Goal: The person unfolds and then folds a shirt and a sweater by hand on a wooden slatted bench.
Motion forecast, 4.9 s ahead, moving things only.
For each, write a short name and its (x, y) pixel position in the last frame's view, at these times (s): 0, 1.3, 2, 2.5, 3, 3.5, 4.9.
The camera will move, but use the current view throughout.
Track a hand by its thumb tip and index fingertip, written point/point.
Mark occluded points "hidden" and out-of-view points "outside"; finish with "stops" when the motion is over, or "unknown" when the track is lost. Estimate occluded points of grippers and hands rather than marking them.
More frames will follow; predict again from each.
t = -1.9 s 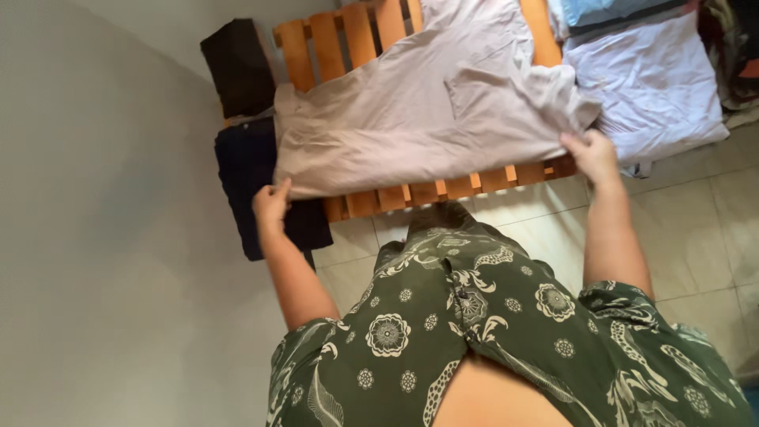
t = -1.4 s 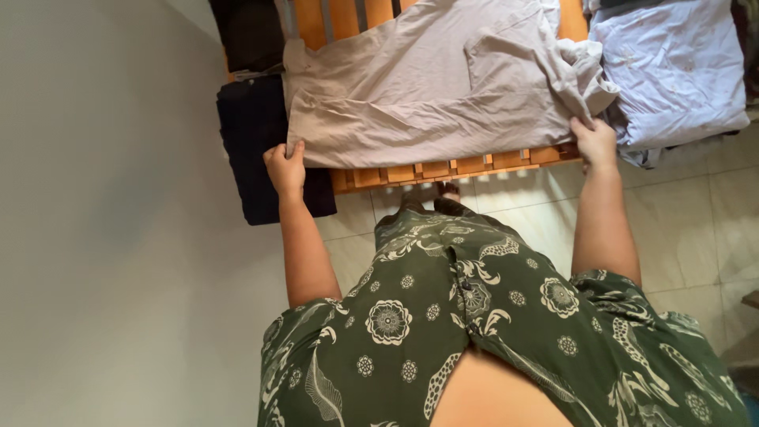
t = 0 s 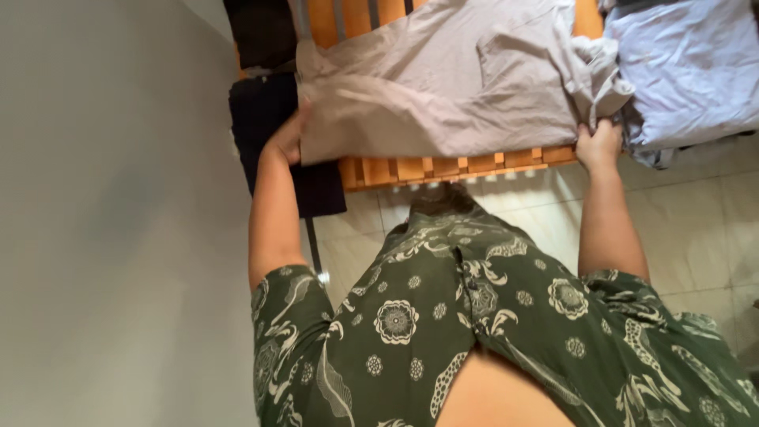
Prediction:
pale beige collared shirt: (457, 83) (447, 88) (446, 94) (445, 95) (452, 85) (441, 83) (441, 94)
left hand: (305, 100)/(320, 109) (306, 169)/(313, 153) (322, 167)/(304, 148) (322, 167)/(305, 150) (454, 99)/(463, 86) (558, 75)/(560, 48) (525, 22)/(526, 13)
right hand: (579, 122)/(599, 112) (614, 110)/(621, 119) (481, 148)/(485, 132) (547, 128)/(565, 105) (603, 133)/(612, 125) (579, 124)/(594, 120) (574, 143)/(593, 134)

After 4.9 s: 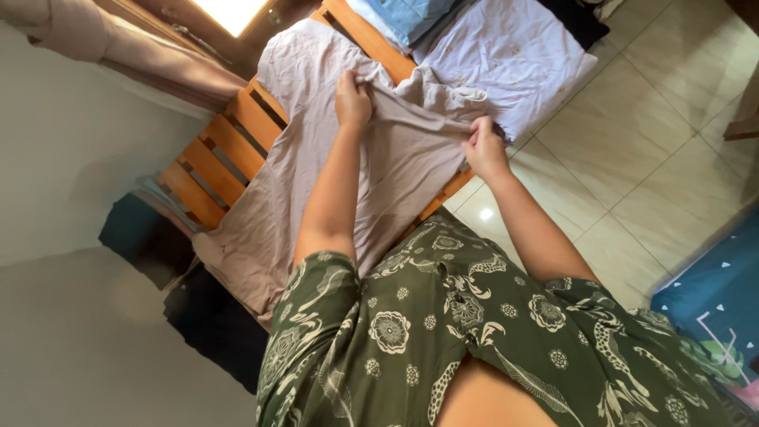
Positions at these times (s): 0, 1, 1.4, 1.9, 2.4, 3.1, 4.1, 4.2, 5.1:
pale beige collared shirt: (338, 172) (331, 165) (331, 161) (331, 165) (331, 175) (326, 188) (345, 181) (361, 173) (363, 192)
left hand: (362, 83)/(358, 77) (382, 224)/(382, 220) (356, 156)/(350, 155) (392, 207)/(376, 186) (343, 240)/(335, 234) (221, 234)/(206, 226) (238, 212)/(219, 218) (245, 216)/(221, 218) (242, 228)/(224, 223)
right hand: (466, 141)/(474, 126) (481, 134)/(476, 134) (481, 137)/(475, 139) (482, 133)/(477, 135) (384, 178)/(377, 170) (314, 297)/(310, 296) (338, 318)/(320, 318) (334, 299)/(320, 298) (330, 37)/(336, 32)

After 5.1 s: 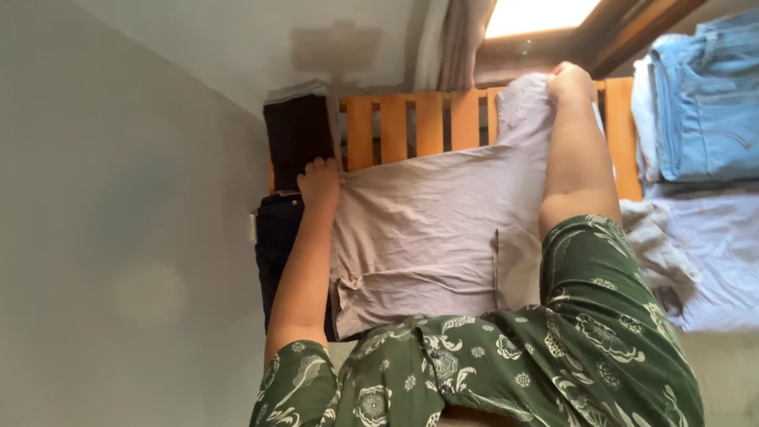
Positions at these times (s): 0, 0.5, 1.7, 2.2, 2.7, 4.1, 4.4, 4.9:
pale beige collared shirt: (468, 225) (479, 254) (494, 282) (487, 290) (483, 278) (500, 238) (500, 238) (504, 248)
left hand: (343, 179)/(330, 162) (323, 220)/(323, 216) (330, 295)/(331, 287) (324, 236)/(306, 241) (307, 234)/(304, 249) (413, 235)/(399, 205) (520, 222)/(522, 191) (523, 222)/(526, 192)
right hand: (551, 69)/(557, 66) (658, 196)/(643, 196) (615, 312)/(604, 302) (410, 288)/(409, 273) (403, 279)/(403, 270) (528, 196)/(556, 171) (529, 198)/(549, 175) (603, 167)/(590, 156)

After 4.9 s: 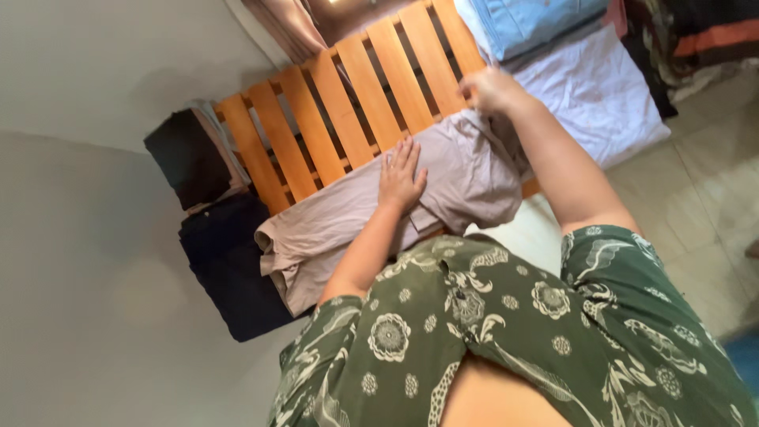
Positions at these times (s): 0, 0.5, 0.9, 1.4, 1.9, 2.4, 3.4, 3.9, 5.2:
pale beige collared shirt: (403, 196) (401, 196) (402, 193) (412, 196) (431, 207) (428, 212) (391, 181) (394, 174) (401, 174)
left hand: (425, 171)/(416, 143) (423, 169)/(415, 142) (422, 171)/(414, 144) (428, 176)/(421, 148) (496, 258)/(507, 212) (482, 237)/(500, 216) (384, 176)/(372, 168) (403, 188)/(379, 167) (428, 190)/(399, 150)
right hand: (471, 97)/(458, 92) (470, 111)/(463, 107) (482, 92)/(481, 94) (525, 160)/(517, 151) (516, 221)/(517, 221) (501, 217)/(497, 223) (465, 81)/(477, 87) (468, 88)/(481, 75) (442, 125)/(439, 105)

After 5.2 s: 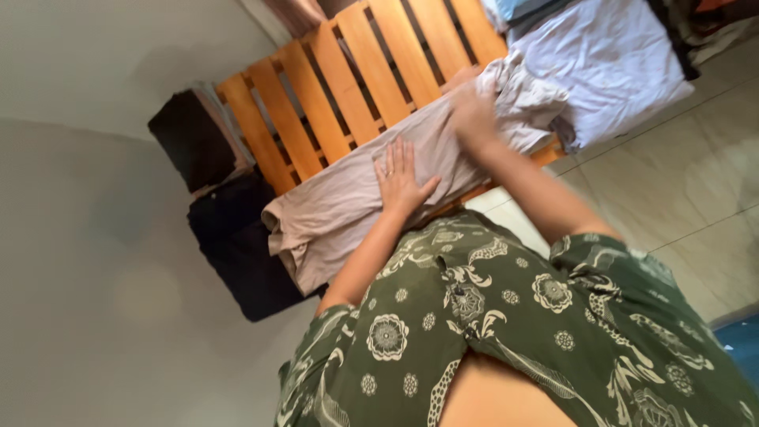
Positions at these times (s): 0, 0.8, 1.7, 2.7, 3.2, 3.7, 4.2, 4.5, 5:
pale beige collared shirt: (409, 172) (409, 172) (354, 227) (433, 145) (438, 132) (431, 124) (417, 133) (375, 152) (376, 154)
left hand: (439, 180)/(407, 140) (427, 199)/(404, 165) (274, 238)/(258, 239) (360, 141)/(350, 129) (364, 127)/(356, 137) (368, 133)/(354, 140) (354, 146)/(345, 141) (311, 165)/(297, 162) (314, 150)/(305, 162)
right hand: (451, 111)/(447, 90) (432, 129)/(433, 103) (273, 238)/(270, 226) (487, 87)/(480, 81) (484, 80)/(495, 65) (481, 79)/(494, 63) (460, 89)/(468, 80) (411, 117)/(415, 110) (420, 107)/(429, 98)

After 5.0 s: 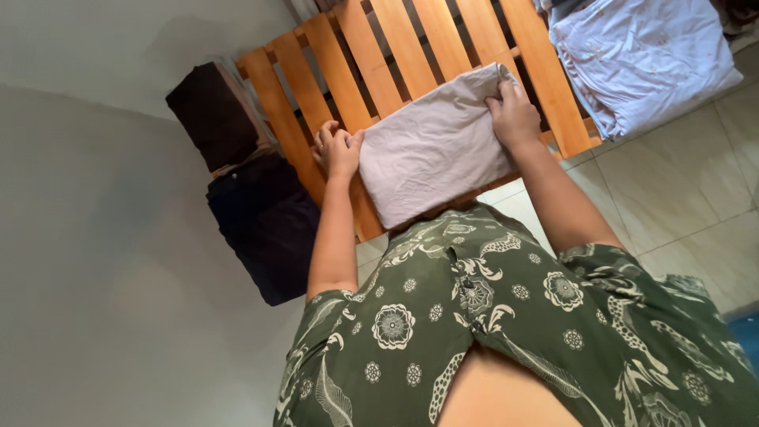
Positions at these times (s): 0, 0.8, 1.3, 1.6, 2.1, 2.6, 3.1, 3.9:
pale beige collared shirt: (436, 145) (437, 150) (454, 144) (454, 144) (454, 144) (454, 144) (486, 134) (451, 97)
left hand: (363, 135)/(352, 147) (353, 132)/(348, 144) (412, 161)/(396, 137) (415, 154)/(385, 131) (409, 157)/(383, 133) (407, 156)/(372, 136) (444, 146)/(440, 125) (459, 190)/(451, 183)
right hand: (490, 98)/(501, 88) (492, 83)/(502, 86) (420, 154)/(414, 130) (474, 103)/(481, 76) (425, 171)/(422, 146) (515, 121)/(517, 96) (496, 117)/(469, 115) (511, 52)/(515, 48)

